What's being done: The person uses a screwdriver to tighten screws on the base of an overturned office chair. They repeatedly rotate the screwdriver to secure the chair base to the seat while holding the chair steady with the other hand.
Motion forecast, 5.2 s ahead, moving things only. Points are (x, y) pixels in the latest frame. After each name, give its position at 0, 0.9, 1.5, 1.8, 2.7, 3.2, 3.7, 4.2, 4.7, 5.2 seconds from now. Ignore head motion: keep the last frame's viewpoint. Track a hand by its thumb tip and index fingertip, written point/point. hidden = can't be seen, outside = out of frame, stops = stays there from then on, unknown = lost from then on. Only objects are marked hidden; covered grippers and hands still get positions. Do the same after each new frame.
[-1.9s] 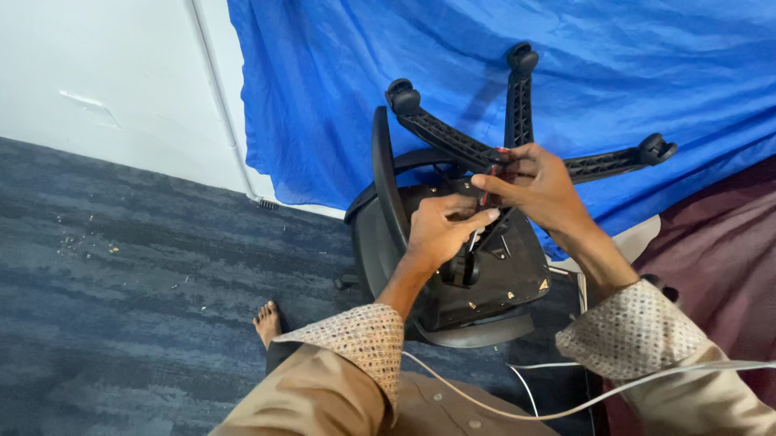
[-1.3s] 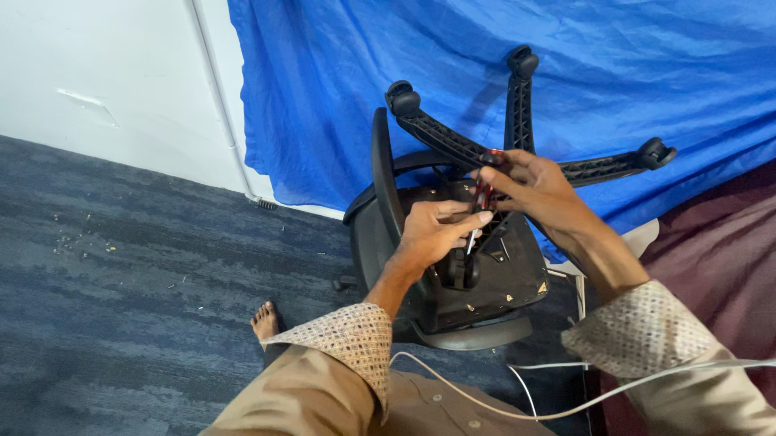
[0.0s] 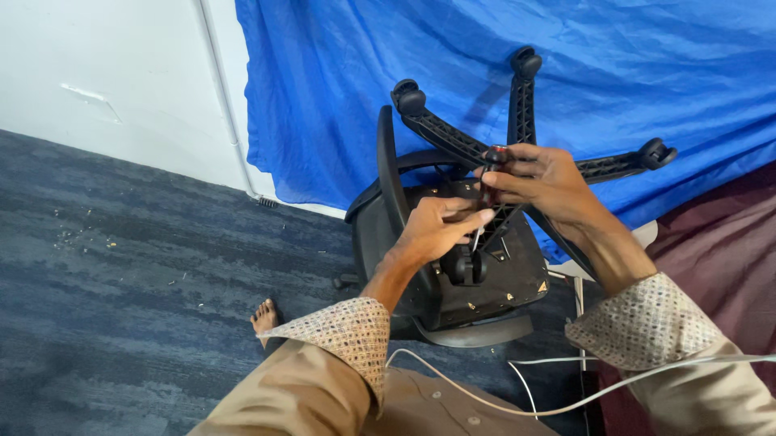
red and black screwdriver: (487, 191) (491, 192) (490, 194) (491, 197) (482, 192) (487, 194) (495, 195) (507, 203) (520, 232) (503, 274)
left hand: (490, 214)/(488, 203) (493, 218)/(488, 209) (488, 218)/(489, 215) (495, 221)/(487, 220) (492, 218)/(485, 217) (486, 213)/(484, 203) (494, 220)/(492, 219) (499, 218)/(501, 223) (485, 255)/(466, 218) (455, 219)/(457, 207)
right hand: (491, 176)/(486, 155) (496, 176)/(482, 154) (496, 179)/(484, 158) (482, 178)/(501, 162) (490, 180)/(484, 153) (492, 177)/(486, 157) (502, 174)/(489, 154) (499, 199)/(492, 164) (530, 246)/(518, 227) (503, 260)/(492, 292)

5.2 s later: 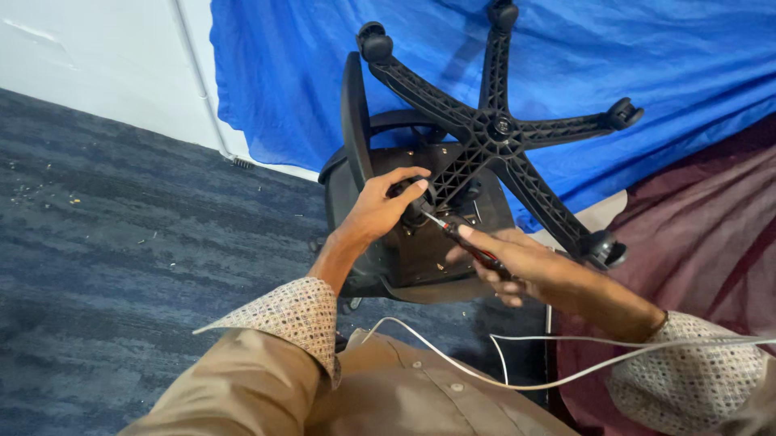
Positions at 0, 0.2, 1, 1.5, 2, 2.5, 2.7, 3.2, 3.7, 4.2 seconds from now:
red and black screwdriver: (470, 247) (472, 234) (449, 236) (455, 241) (453, 233) (460, 233) (458, 231) (449, 225) (460, 234) (459, 232)
left hand: (424, 188)/(428, 175) (426, 189)/(429, 174) (423, 188)/(407, 176) (443, 214)/(454, 210) (443, 215)/(450, 213) (457, 216)/(436, 225) (408, 204)/(389, 164) (408, 198)/(389, 171) (413, 187)/(401, 199) (419, 198)/(398, 192)
right hand: (471, 233)/(458, 265) (470, 254)/(477, 227) (451, 257)/(466, 239) (454, 220)/(432, 250) (457, 234)/(461, 256) (460, 251)/(477, 232) (456, 249)/(464, 248) (448, 243)/(459, 219) (463, 222)/(444, 246) (459, 225)/(447, 249)

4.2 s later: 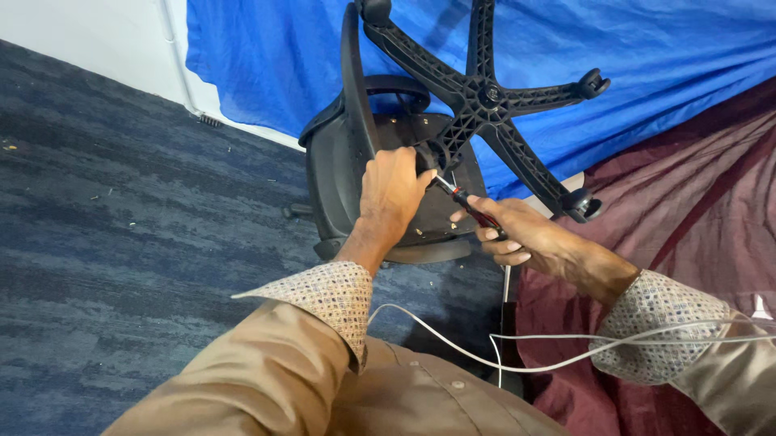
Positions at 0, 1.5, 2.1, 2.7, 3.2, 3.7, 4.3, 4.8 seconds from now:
red and black screwdriver: (470, 207) (479, 207) (483, 204) (483, 207) (486, 206) (494, 218) stops
left hand: (433, 172)/(411, 165) (441, 170)/(418, 158) (452, 170)/(429, 157) (440, 191)/(450, 168) (445, 191)/(447, 170) (447, 189)/(444, 171) (449, 184)/(448, 167) (450, 186)/(457, 148)
right hand: (473, 200)/(457, 223) (484, 200)/(465, 223) (475, 221)/(487, 193) (474, 233)/(485, 199) (490, 209)/(494, 221) (492, 207)/(472, 227) (488, 205)/(476, 224) (489, 204)/(475, 219)

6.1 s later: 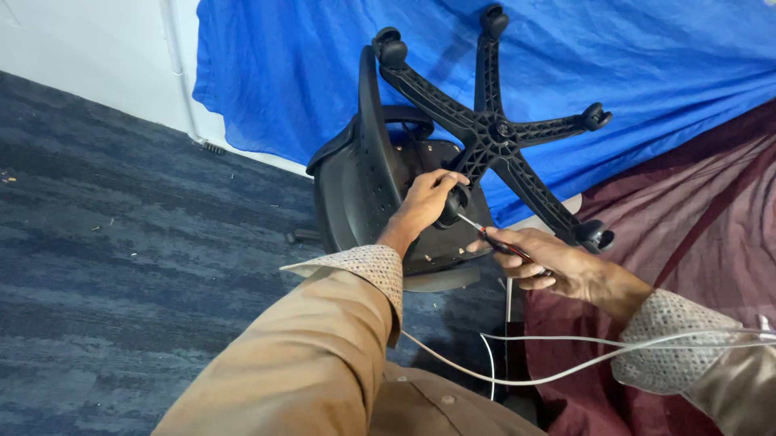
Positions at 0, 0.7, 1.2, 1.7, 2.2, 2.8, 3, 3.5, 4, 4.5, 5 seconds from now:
red and black screwdriver: (498, 243) (490, 227) (497, 234) (492, 237) (487, 237) (488, 238) (492, 242) (499, 234) (495, 235) (498, 233) (503, 241)
left hand: (460, 172)/(469, 177) (472, 190)/(460, 187) (462, 173)/(465, 171) (461, 176)/(463, 169) (472, 217)/(480, 229) (475, 213)/(478, 218) (485, 220)/(488, 215) (495, 212)/(500, 220) (498, 215)/(482, 237) (500, 220)/(482, 233) (499, 219)/(489, 224)
right hand: (492, 231)/(486, 247) (497, 230)/(497, 240) (490, 226)/(485, 255) (489, 234)/(480, 246) (486, 250)/(489, 234) (485, 252)/(489, 239) (492, 245)/(475, 258) (492, 246)/(494, 239) (494, 253)/(509, 243) (497, 239)/(505, 234) (510, 231)/(492, 258)

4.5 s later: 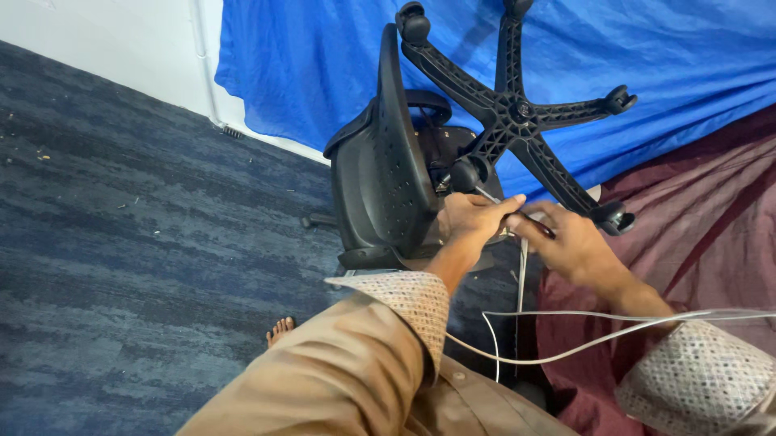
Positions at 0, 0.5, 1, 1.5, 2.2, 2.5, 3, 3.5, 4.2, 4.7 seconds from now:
red and black screwdriver: (514, 217) (519, 225) (516, 226) (517, 225) (520, 230) (514, 227) (514, 224) (522, 233) stops
left hand: (517, 204)/(497, 216) (516, 202)/(505, 207) (506, 206)/(503, 196) (513, 196)/(505, 198) (513, 212)/(507, 202) (512, 210)/(486, 219) (518, 208)/(506, 217) (516, 210)/(509, 207) (523, 209)/(508, 221) (514, 203)/(506, 199)
right hand: (514, 223)/(522, 218) (527, 215)/(507, 242) (523, 224)/(515, 247) (524, 226)/(511, 247) (530, 224)/(521, 252) (511, 239)/(521, 226) (523, 234)/(517, 245) (526, 229)/(506, 243) (527, 226)/(522, 240) (531, 220)/(511, 244)

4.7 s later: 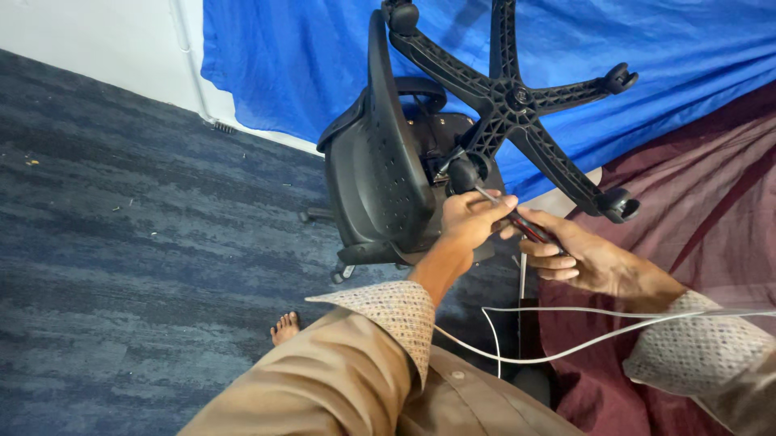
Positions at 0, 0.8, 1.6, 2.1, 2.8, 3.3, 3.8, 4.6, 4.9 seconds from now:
red and black screwdriver: (521, 223) (512, 214) (501, 185) (501, 169) (498, 200) (507, 207) (497, 201) (505, 191) (508, 192)
left hand: (514, 196)/(506, 192) (506, 195)/(487, 211) (500, 160)/(486, 165) (499, 151)/(462, 169) (494, 185)/(473, 201) (504, 190)/(484, 205) (493, 188)/(494, 187) (497, 178)/(478, 193) (496, 169)/(493, 160)
right hand: (531, 213)/(512, 238) (504, 238)/(516, 208) (501, 204)/(501, 193) (505, 187)/(518, 171) (495, 212)/(502, 197) (505, 231)/(519, 209) (504, 203)/(496, 226) (505, 217)/(521, 192) (513, 181)/(496, 208)

